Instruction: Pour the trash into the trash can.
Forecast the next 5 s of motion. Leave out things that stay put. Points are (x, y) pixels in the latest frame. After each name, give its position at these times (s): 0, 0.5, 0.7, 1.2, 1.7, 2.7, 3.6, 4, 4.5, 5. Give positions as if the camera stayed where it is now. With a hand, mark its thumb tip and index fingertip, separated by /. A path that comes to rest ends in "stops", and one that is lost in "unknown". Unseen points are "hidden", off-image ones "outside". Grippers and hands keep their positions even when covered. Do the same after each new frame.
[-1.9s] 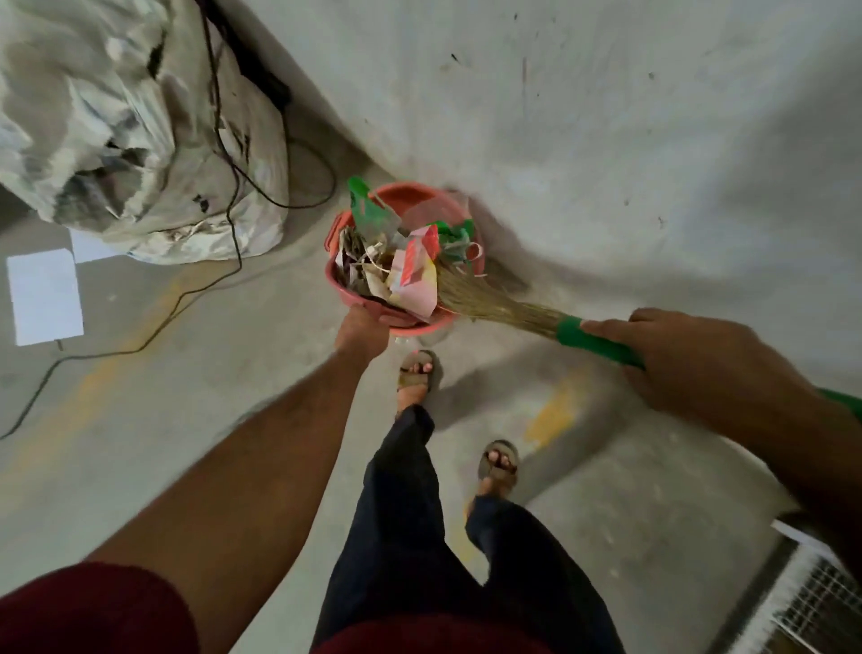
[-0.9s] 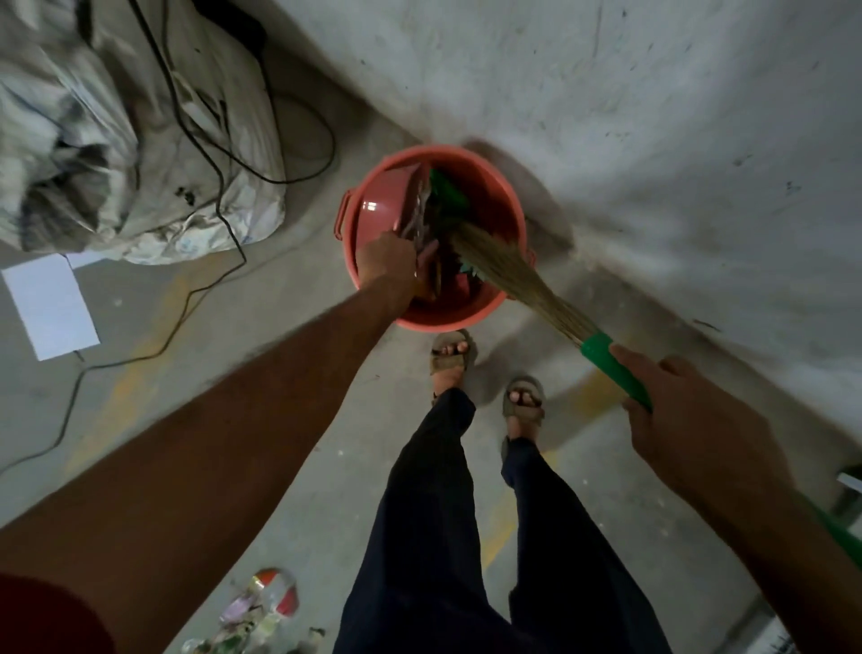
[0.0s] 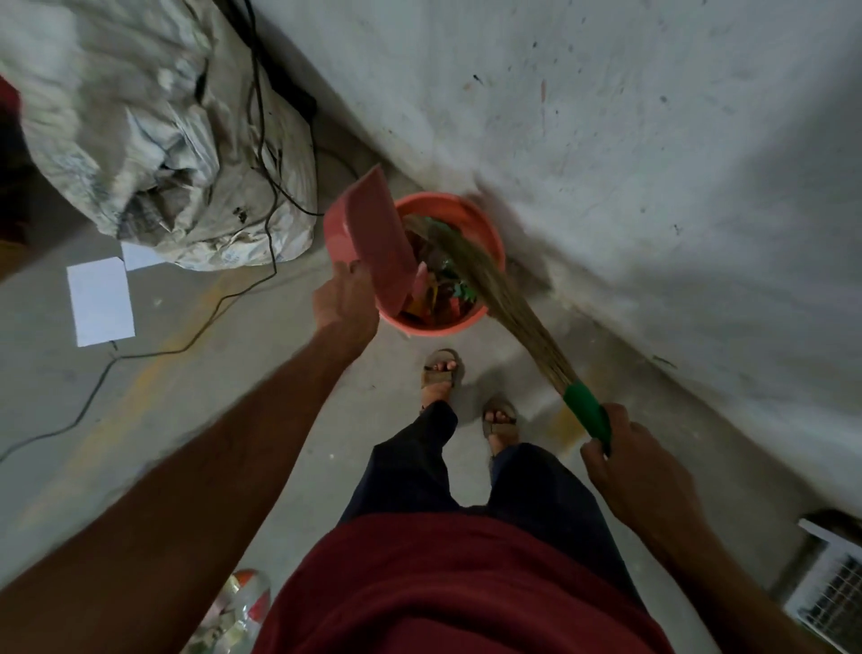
pink plastic dustpan: (369, 236) (361, 258) (370, 295) (353, 355) (254, 370) (269, 352) (268, 344) (307, 332) (347, 316) (345, 327)
grass broom with green handle: (539, 344) (571, 395) (586, 408) (571, 439) (480, 508) (419, 422) (437, 404) (484, 434) (477, 476) (505, 520)
left hand: (354, 298)/(359, 273) (352, 333)/(347, 304) (362, 363)/(359, 335) (359, 426)/(341, 406) (263, 438)/(243, 418) (274, 411)/(259, 397) (274, 411)/(257, 392) (306, 398)/(291, 376) (338, 374)/(328, 356) (332, 384)/(320, 362)
right hand: (594, 437)/(605, 415) (611, 472)/(627, 455) (628, 478)/(641, 474) (620, 496)/(636, 488) (544, 581)/(559, 572) (441, 473)/(455, 471) (443, 501)/(466, 489) (490, 517)/(515, 486) (481, 511)/(479, 514) (507, 586)/(514, 594)

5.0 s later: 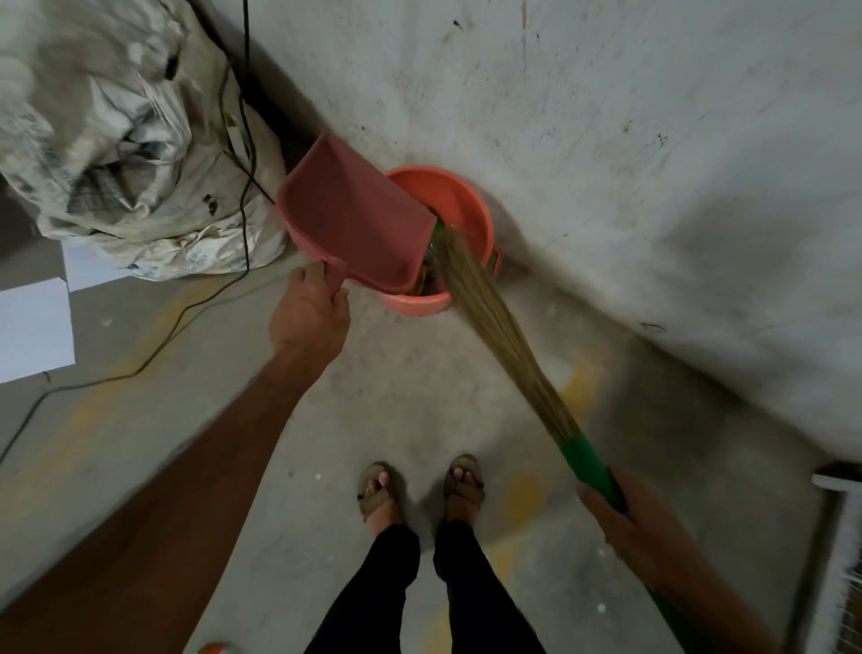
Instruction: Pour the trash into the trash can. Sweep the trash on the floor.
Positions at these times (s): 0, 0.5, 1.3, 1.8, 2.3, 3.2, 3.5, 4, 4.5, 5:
pink plastic dustpan: (353, 218) (234, 263) outside outside outside outside outside outside outside outside
grass broom with green handle: (559, 421) (569, 443) outside outside outside outside outside outside outside outside
left hand: (340, 289)/(323, 270) (244, 383)/(213, 377) outside outside outside outside outside outside outside outside
right hand: (578, 494)/(588, 505) (590, 518)/(606, 512) outside/(411, 637) outside outside outside outside outside outside outside

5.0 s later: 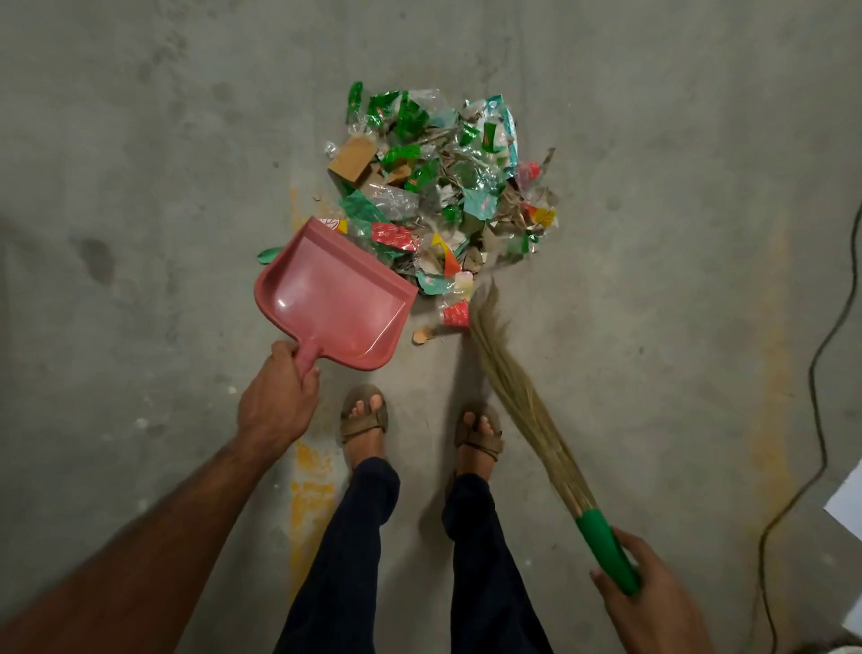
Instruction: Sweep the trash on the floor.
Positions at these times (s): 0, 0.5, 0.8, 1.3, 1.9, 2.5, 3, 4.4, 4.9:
pink plastic dustpan: (335, 297) (342, 298) (349, 320) (366, 326) (378, 281) (394, 278) (377, 280) (367, 306) (241, 384)
grass broom with green handle: (559, 465) (590, 428) (609, 406) (601, 306) (551, 265) (561, 301) (523, 347) outside hidden
pile of wrappers and cardboard scraps: (434, 191) (435, 196) (435, 199) (430, 198) (438, 194) (446, 194) (441, 213) (524, 219) (519, 309)
left hand: (315, 364)/(296, 357) (326, 362)/(306, 355) (329, 376)/(311, 372) (350, 371)/(337, 362) (357, 312)/(347, 302) (377, 304)/(366, 292) (376, 321)/(366, 304) (360, 425)/(342, 381) (222, 568)/(215, 483)

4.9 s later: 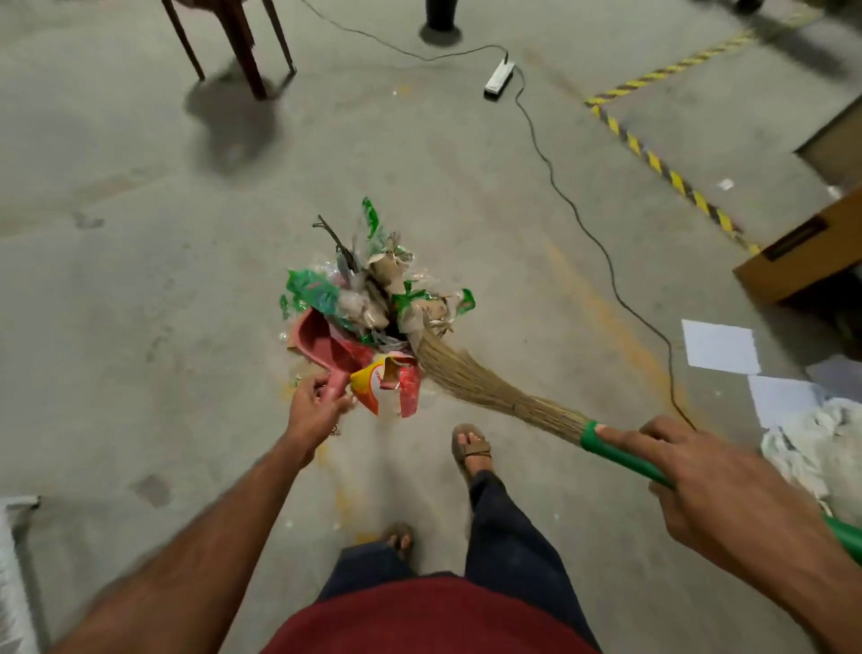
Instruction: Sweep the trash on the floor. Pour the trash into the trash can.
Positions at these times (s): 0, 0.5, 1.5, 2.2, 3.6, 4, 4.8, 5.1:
pink plastic dustpan: (334, 348) (474, 405) outside outside outside outside outside outside
grass broom with green handle: (566, 422) outside hidden outside outside outside outside outside
pile of wrappers and cardboard scraps: (377, 299) (358, 307) stops
left hand: (349, 397)/(337, 386) (472, 445)/(467, 448) outside outside outside outside outside outside
right hand: (638, 475)/(595, 410) outside unknown

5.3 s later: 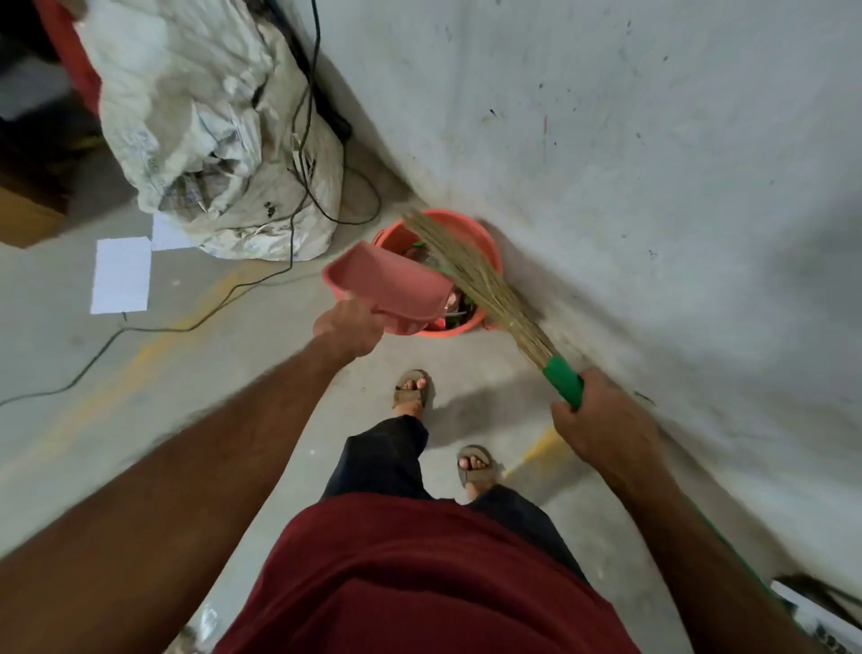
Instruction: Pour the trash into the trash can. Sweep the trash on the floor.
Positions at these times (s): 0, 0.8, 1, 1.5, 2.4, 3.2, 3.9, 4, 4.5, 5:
pink plastic dustpan: (388, 286) (119, 653) outside outside outside outside outside outside outside outside
grass broom with green handle: (545, 357) (334, 512) (218, 640) outside outside outside outside outside outside outside
left hand: (377, 314)/(375, 312) outside outside outside outside outside outside outside outside outside
right hand: (561, 400)/(576, 390) (422, 544)/(447, 510) (315, 646)/(343, 595) outside outside outside outside/(119, 644) outside outside outside

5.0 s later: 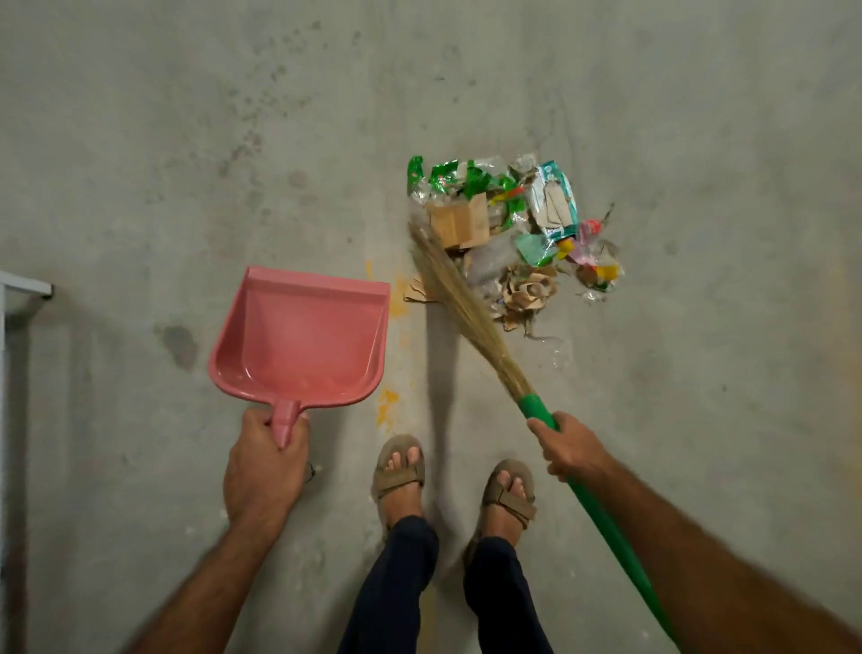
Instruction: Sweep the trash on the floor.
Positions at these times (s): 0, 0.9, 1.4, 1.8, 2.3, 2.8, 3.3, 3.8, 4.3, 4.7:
pink plastic dustpan: (302, 341) (363, 271) (449, 239) (468, 241) (447, 242) (422, 257) (428, 244) (462, 248) (481, 246) (535, 226)
grass broom with green handle: (519, 386) (527, 259) (676, 296) (680, 249) (696, 324) (670, 267) (593, 251) (571, 270) (590, 307) (715, 303)
pile of wrappers and cardboard scraps: (509, 240) (527, 213) (562, 207) (558, 212) (549, 208) (526, 219) (525, 221) (539, 222) (544, 234) (610, 180)
left hand: (302, 414)/(284, 428) (353, 333)/(331, 344) (439, 291)/(418, 298) (452, 288)/(432, 289) (422, 280)/(403, 282) (390, 274)/(378, 269) (395, 248)/(386, 243) (441, 255)/(427, 251) (467, 260)/(455, 255) (523, 251)/(502, 245)
right hand: (528, 423)/(541, 433) (531, 285)/(536, 262) (696, 339)/(698, 330) (684, 270)/(688, 268) (726, 371)/(726, 359) (673, 292)/(688, 269) (651, 302)/(643, 274) (619, 333)/(615, 301) (641, 391)/(644, 348) (825, 500)/(822, 409)

